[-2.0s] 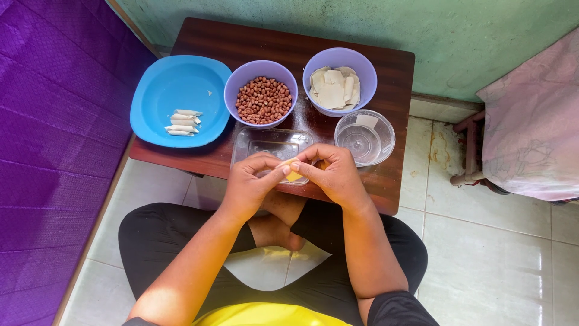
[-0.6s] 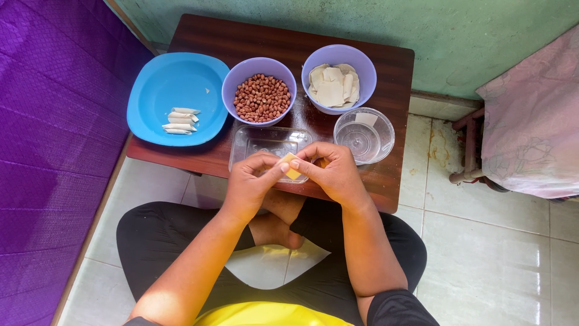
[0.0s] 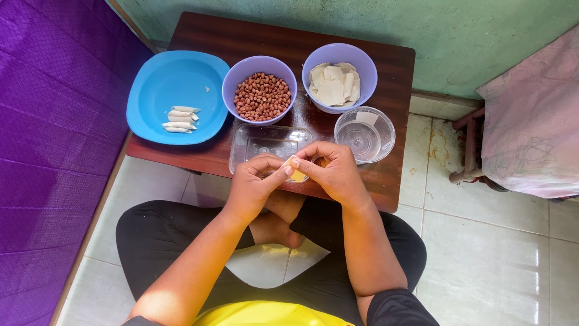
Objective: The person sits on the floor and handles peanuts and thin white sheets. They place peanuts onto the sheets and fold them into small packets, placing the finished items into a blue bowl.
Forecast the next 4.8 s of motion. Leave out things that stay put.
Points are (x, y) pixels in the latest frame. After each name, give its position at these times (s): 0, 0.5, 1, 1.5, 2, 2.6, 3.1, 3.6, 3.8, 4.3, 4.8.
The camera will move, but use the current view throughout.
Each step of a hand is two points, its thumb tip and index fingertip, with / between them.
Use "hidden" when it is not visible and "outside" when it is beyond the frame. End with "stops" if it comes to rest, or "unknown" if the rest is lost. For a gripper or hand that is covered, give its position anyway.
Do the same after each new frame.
small square pale pastry sheet: (294, 169) (286, 162) (288, 161) (283, 170) (283, 170) (282, 162) (281, 163) (280, 165) (289, 155) stops
left hand: (292, 173)/(292, 170) (282, 165)/(281, 163) (280, 162)/(279, 161) (282, 162)/(282, 162) (281, 162)/(280, 164) (277, 161)/(277, 161) (278, 160)/(278, 161) (281, 160)/(280, 159) (274, 159)/(273, 157) stops
right hand: (293, 164)/(295, 159) (294, 160)/(295, 154) (296, 160)/(296, 154) (288, 169)/(288, 163) (288, 168)/(289, 162) (290, 163)/(292, 156) (289, 163)/(290, 157) (287, 164)/(290, 159) (300, 155)/(302, 150) stops

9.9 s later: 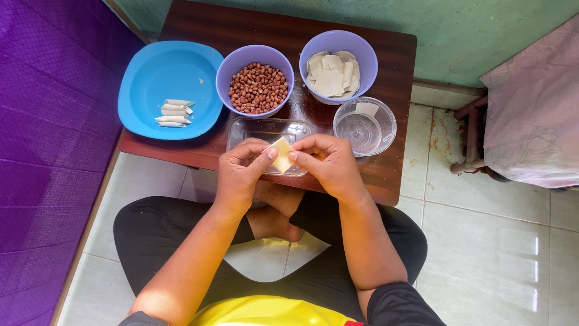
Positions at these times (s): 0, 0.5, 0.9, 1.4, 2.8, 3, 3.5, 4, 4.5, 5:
small square pale pastry sheet: (281, 155) (280, 158) (280, 158) (277, 160) (288, 163) (287, 162) (285, 157) (283, 155) (272, 150) (273, 143)
left hand: (276, 154)/(275, 152) (279, 155)/(277, 153) (277, 156)/(276, 152) (278, 155)/(277, 153) (289, 164)/(287, 164) (292, 171)/(289, 169) (270, 157)/(273, 144) (271, 161)/(269, 146) (262, 155)/(273, 135) (260, 142)/(268, 138)
right hand: (291, 156)/(292, 148) (289, 160)/(288, 150) (290, 159)/(290, 150) (287, 160)/(287, 150) (289, 158)/(291, 151) (287, 159)/(290, 154) (296, 172)/(296, 166) (295, 165)/(295, 154) (280, 158)/(273, 148) (277, 152)/(276, 148)

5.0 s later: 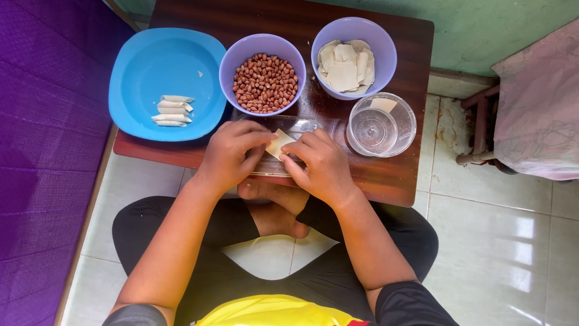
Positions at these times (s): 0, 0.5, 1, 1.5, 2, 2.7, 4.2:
small square pale pastry sheet: (280, 145) (278, 139) (273, 140) (271, 149) (268, 160) stops
left hand: (265, 144)/(275, 140) (271, 152)/(270, 141) (270, 153)/(268, 134) (270, 163)/(267, 144) (267, 174)/(264, 153) (268, 180)/(266, 155) (261, 166)/(267, 151)
right hand: (285, 155)/(283, 150) (277, 146)/(284, 137) (270, 145)/(276, 131) (269, 159)/(274, 141) (270, 173)/(274, 152) (272, 178)/(274, 156) (279, 171)/(276, 156)

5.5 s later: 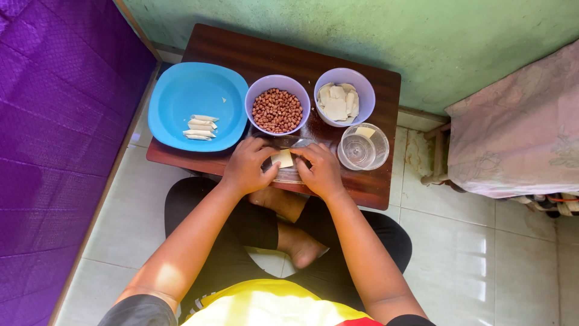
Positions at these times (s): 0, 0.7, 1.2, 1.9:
right hand: (297, 161)/(290, 152) (285, 164)/(285, 153) (288, 161)/(290, 155) (282, 171)/(289, 170)

